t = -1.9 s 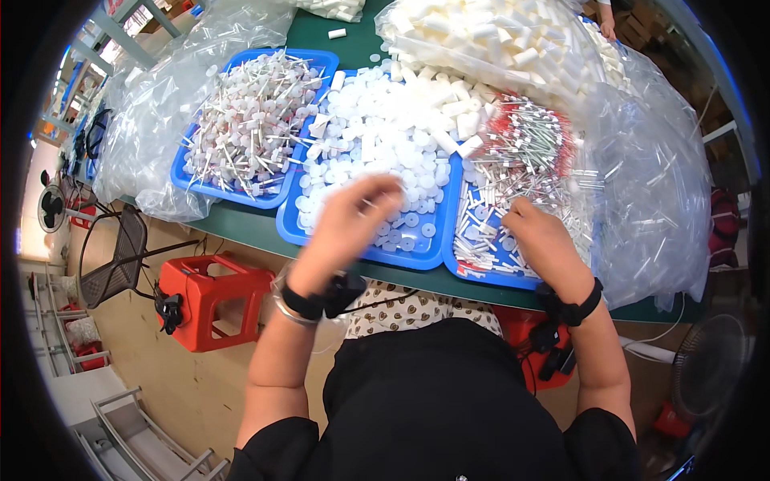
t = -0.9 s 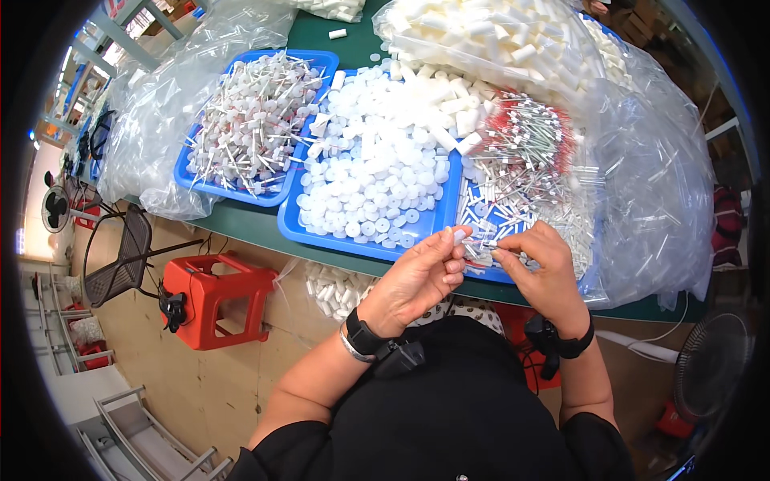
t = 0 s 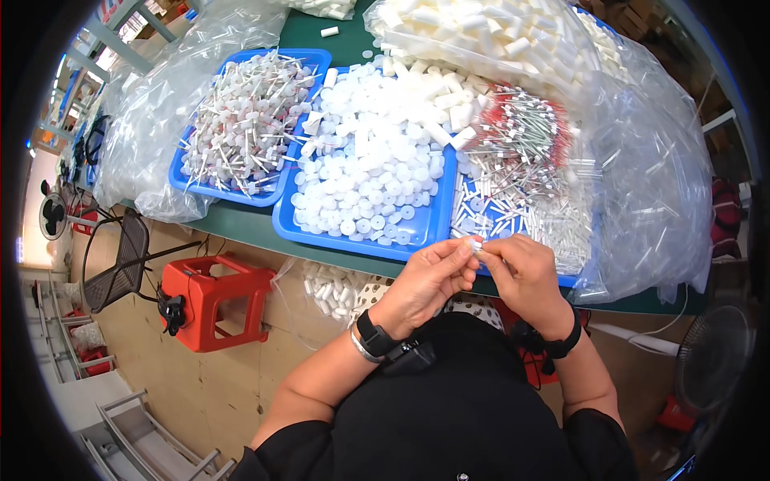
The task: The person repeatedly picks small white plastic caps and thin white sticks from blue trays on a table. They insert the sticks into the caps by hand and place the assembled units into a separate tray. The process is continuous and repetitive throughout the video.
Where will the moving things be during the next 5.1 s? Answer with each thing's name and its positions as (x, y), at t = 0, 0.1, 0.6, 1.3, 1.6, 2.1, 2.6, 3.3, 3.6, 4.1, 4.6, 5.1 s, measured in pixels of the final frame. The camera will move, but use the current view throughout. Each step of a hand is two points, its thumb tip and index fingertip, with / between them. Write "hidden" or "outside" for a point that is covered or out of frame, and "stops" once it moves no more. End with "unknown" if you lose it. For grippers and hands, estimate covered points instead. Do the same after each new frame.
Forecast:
small white plastic cap: (474, 244) (471, 243) (455, 231) (452, 224) (452, 224) (448, 223) (472, 239) hidden hidden hidden hidden hidden
thin red-tipped stick: (481, 245) (479, 247) (474, 244) (473, 234) (473, 235) (468, 233) (481, 242) hidden hidden hidden hidden hidden
thin red-tipped stick: hidden hidden hidden hidden hidden hidden hidden hidden hidden (516, 215) (500, 239) (484, 250)
left hand: (463, 244)/(479, 243) (452, 238)/(471, 239) (442, 227)/(458, 231) (438, 222)/(454, 224) (439, 222)/(454, 223) (434, 220)/(449, 222) (461, 235)/(476, 233) (367, 157)/(368, 139) (412, 229)/(419, 211) (402, 221)/(407, 211) (453, 233)/(461, 228) (446, 231)/(466, 233)
right hand: (487, 255)/(489, 252) (499, 246)/(499, 245) (525, 241)/(523, 241) (510, 241)/(509, 234) (504, 246)/(505, 240) (502, 246)/(503, 239) (491, 247)/(486, 246) (524, 210)/(518, 189) (523, 236)/(519, 224) (528, 225)/(525, 213) (505, 250)/(503, 228) (496, 260)/(499, 253)

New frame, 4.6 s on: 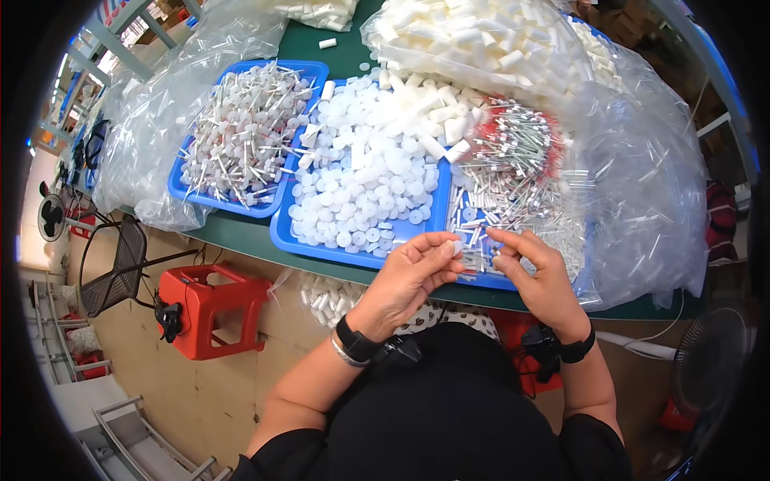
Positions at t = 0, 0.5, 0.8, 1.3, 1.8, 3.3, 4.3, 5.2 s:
small white plastic cap: (458, 247) (456, 246) (460, 249) (474, 259) (437, 236) (450, 244) hidden hidden
thin red-tipped stick: (493, 250) (477, 261) (477, 257) (479, 260) (462, 247) (469, 250) hidden hidden
left hand: (447, 245)/(455, 239) (440, 242)/(460, 244) (450, 248)/(463, 245) (462, 258)/(473, 256) (426, 232)/(438, 230) (441, 245)/(451, 240) (369, 199)/(371, 180) (402, 209)/(401, 187)
right hand: (498, 261)/(496, 239) (489, 271)/(493, 264) (494, 267)/(494, 259) (487, 270)/(485, 259) (527, 265)/(526, 259) (496, 260)/(498, 256) (529, 236)/(525, 226) (526, 236)/(528, 229)

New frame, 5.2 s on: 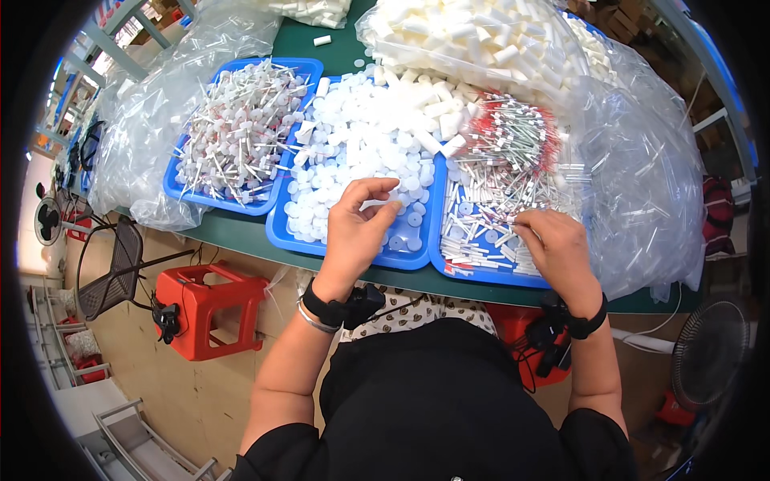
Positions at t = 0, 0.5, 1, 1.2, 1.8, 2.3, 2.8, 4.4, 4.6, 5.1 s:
small white plastic cap: (395, 198) (453, 243) (460, 245) (452, 244) (454, 239) (468, 246) (430, 220) (434, 228) (435, 229) (459, 245)
thin red-tipped stick: (510, 226) (475, 251) (469, 251) (475, 253) (476, 248) (474, 249) (451, 235) (457, 235) (458, 236) (464, 250)
left hand: (398, 205)/(396, 183) (438, 235)/(450, 225) (453, 241)/(468, 237) (436, 232)/(459, 233) (443, 235)/(456, 227) (455, 244)/(471, 240) (418, 216)/(434, 212) (421, 223)/(433, 218) (422, 224)/(432, 220) (448, 247)/(456, 231)
right hand: (522, 230)/(524, 223) (487, 259)/(485, 250) (476, 260)/(472, 252) (488, 259)/(488, 251) (496, 259)/(499, 253) (490, 258)/(482, 248) (495, 253)/(496, 250) (492, 246)/(495, 240) (492, 247)/(495, 241) (471, 256)/(465, 263)

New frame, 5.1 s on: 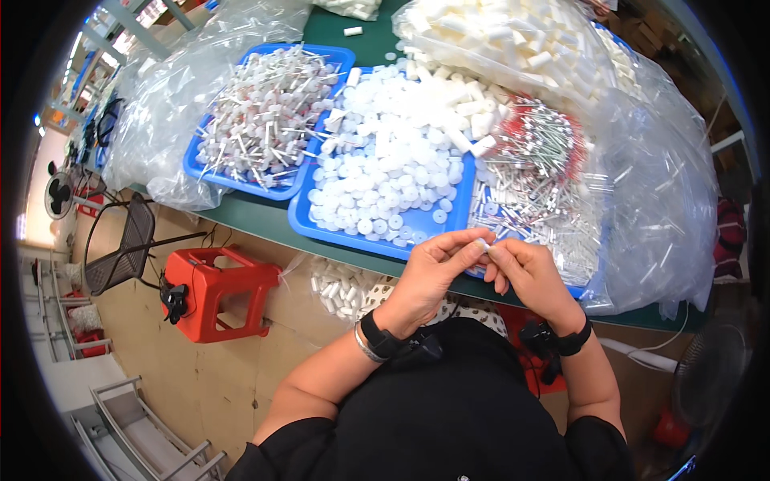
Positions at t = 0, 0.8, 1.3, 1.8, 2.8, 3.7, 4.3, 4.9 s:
small white plastic cap: hidden hidden (447, 217) (461, 230) (477, 233) (477, 228) (464, 227) (457, 222)
thin red-tipped stick: hidden hidden hidden (511, 241) (501, 244) (494, 237) (484, 238) (480, 234)
left hand: (473, 245)/(481, 230) (442, 229)/(447, 212) (448, 225)/(448, 210) (456, 227)/(463, 220) (466, 228)/(477, 222) (464, 228)/(479, 227) (454, 223)/(466, 218) (445, 218)/(458, 212)
right hand: (493, 255)/(487, 262) (516, 237)/(517, 233) (514, 238)/(518, 236) (512, 242)/(514, 236) (517, 252)/(523, 248) (514, 242)/(511, 241) (508, 247)/(511, 249) (513, 252)/(515, 244)

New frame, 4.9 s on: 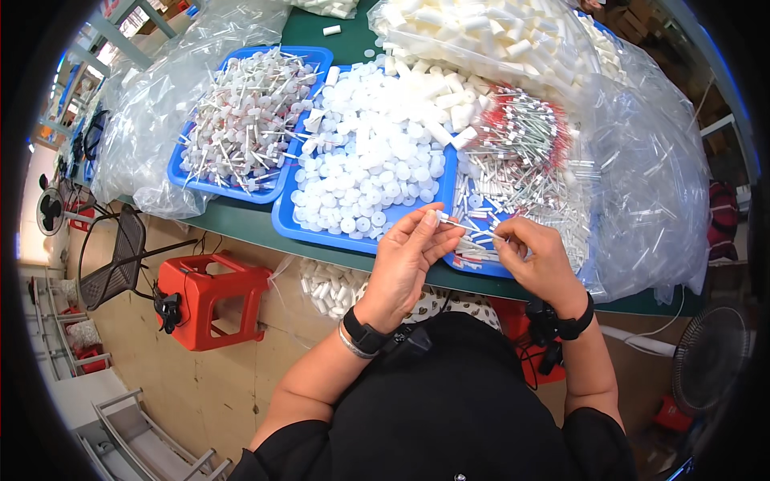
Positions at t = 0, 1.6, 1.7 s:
left hand: (429, 213)/(442, 206) (412, 239)/(414, 230) (413, 240)/(414, 231)

